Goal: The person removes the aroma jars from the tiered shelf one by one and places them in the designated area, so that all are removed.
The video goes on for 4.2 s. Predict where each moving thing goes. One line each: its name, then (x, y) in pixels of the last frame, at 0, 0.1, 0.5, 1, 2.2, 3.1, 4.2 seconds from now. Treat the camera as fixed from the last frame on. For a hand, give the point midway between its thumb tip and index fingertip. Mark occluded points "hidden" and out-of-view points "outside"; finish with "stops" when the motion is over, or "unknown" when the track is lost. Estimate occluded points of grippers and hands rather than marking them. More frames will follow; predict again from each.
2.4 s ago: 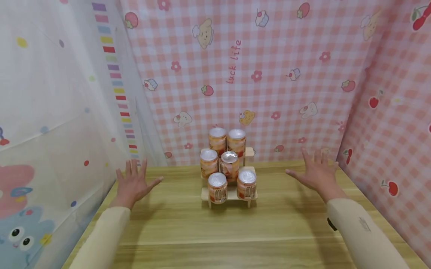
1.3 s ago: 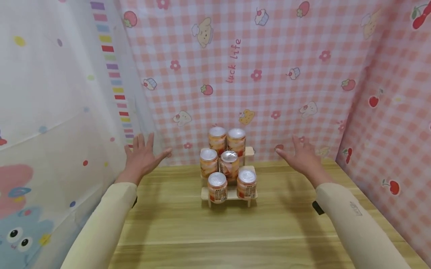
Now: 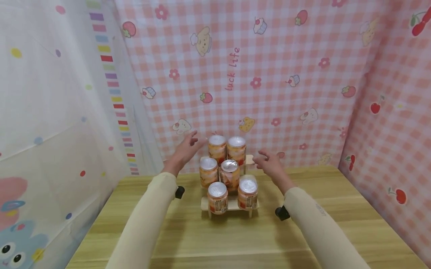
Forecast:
orange aroma jar with silver lid: (217, 147) (217, 147) (217, 147) (217, 147) (188, 137) (176, 201) (211, 232)
left hand: (201, 134) (203, 135) (209, 138) (216, 141) (187, 129) (176, 191) (211, 222)

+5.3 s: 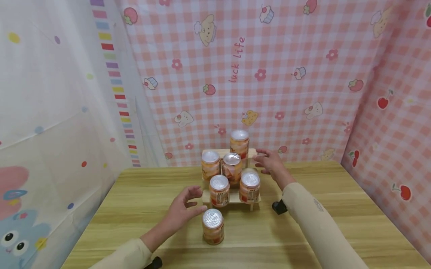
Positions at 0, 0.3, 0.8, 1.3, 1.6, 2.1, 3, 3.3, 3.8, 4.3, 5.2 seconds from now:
orange aroma jar with silver lid: (239, 143) (239, 143) (239, 143) (239, 143) (239, 143) (239, 143) (231, 122) (212, 124) (185, 160) (179, 191) (187, 226)
left hand: (203, 193) (203, 178) (209, 148) (221, 126) (229, 127) (237, 133) (230, 115) (213, 116) (186, 151) (179, 182) (188, 214)

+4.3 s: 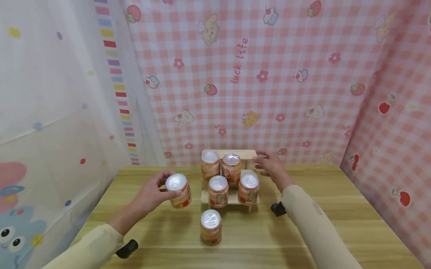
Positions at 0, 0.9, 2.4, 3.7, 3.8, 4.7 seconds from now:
orange aroma jar with silver lid: (178, 191) (186, 226) stops
orange aroma jar with silver lid: (210, 165) (210, 165) (210, 165) (201, 161) (196, 162) (160, 200)
left hand: (179, 182) (188, 214) (202, 157) (201, 155) (196, 154) (161, 193)

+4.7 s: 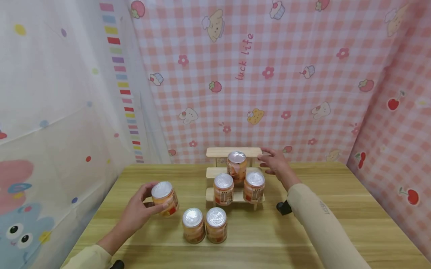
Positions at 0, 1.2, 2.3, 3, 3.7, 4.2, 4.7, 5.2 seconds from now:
orange aroma jar with silver lid: (165, 198) (169, 226) (171, 230) (171, 230) (171, 230) (171, 230) hidden hidden
left hand: (166, 191) (170, 216) (169, 162) (192, 129) (202, 130) (207, 143) (210, 148) (211, 149)
right hand: (257, 151) (257, 151) (260, 152) (262, 141) (247, 144) (241, 152) (238, 156) (235, 157)

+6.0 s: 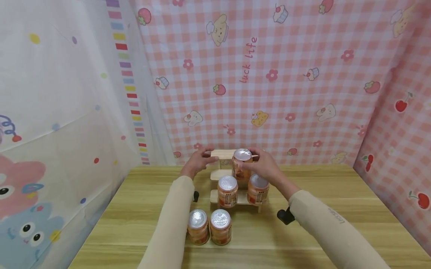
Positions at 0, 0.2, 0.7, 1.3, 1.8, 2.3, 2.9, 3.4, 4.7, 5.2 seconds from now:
orange aroma jar with silver lid: (242, 164) (244, 156) (247, 164) (248, 188) (249, 210) (248, 223) (244, 228) stops
right hand: (239, 156) (240, 149) (244, 156) (244, 180) (245, 201) (244, 215) (241, 219) (245, 211) (259, 171) (256, 178)

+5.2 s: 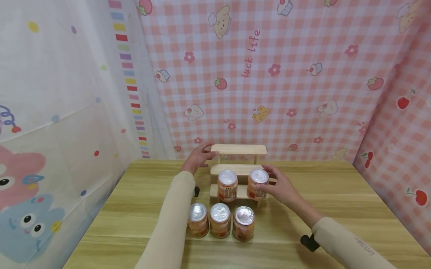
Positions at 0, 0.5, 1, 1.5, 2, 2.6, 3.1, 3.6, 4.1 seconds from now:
orange aroma jar with silver lid: (258, 184) (258, 184) (260, 188) (265, 193) (268, 206) (267, 221) stops
right hand: (256, 173) (255, 175) (257, 179) (261, 186) (265, 196) (264, 211) (265, 208) (257, 190) (236, 175)

